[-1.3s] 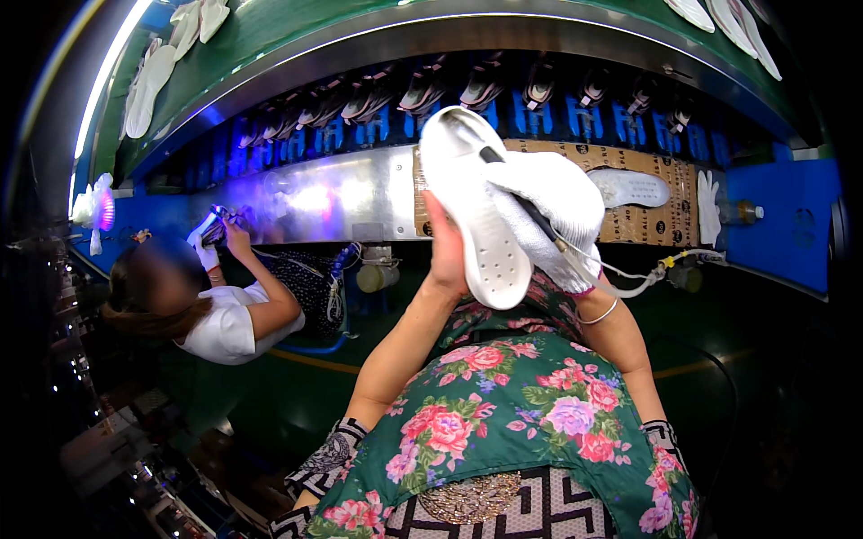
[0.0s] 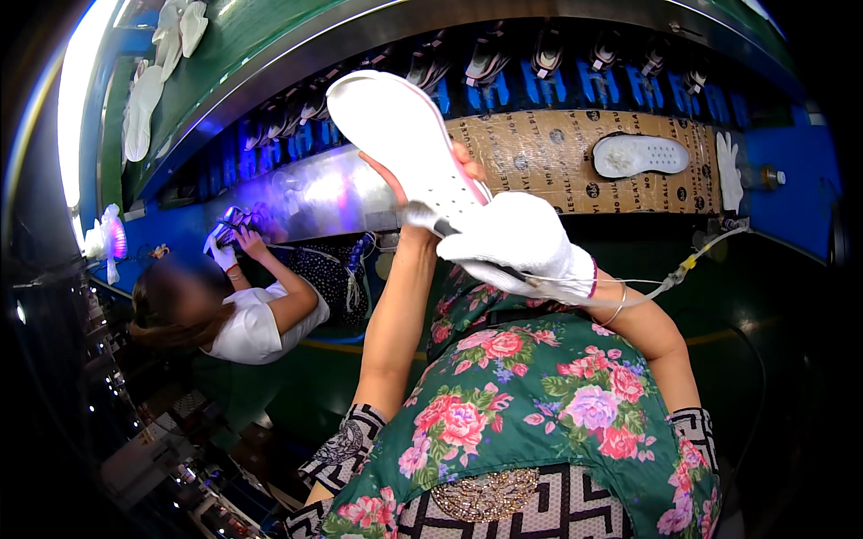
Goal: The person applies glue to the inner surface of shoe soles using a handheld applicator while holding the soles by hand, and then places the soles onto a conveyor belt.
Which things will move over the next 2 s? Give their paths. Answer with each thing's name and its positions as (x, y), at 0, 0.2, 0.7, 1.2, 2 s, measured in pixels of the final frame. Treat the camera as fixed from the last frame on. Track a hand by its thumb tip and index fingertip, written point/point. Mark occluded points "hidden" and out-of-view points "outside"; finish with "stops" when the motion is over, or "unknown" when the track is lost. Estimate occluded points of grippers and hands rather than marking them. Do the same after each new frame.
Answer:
white shoe sole with pink trim: (409, 148) (401, 146) (410, 143) (456, 138) (476, 165)
glue applicator brush with hose: (488, 259) (477, 229) (489, 256) (481, 241) (497, 242)
left hand: (357, 160)/(456, 154) (351, 160)/(443, 147) (349, 137)/(436, 116) (398, 104)/(484, 119) (471, 115)/(483, 141)

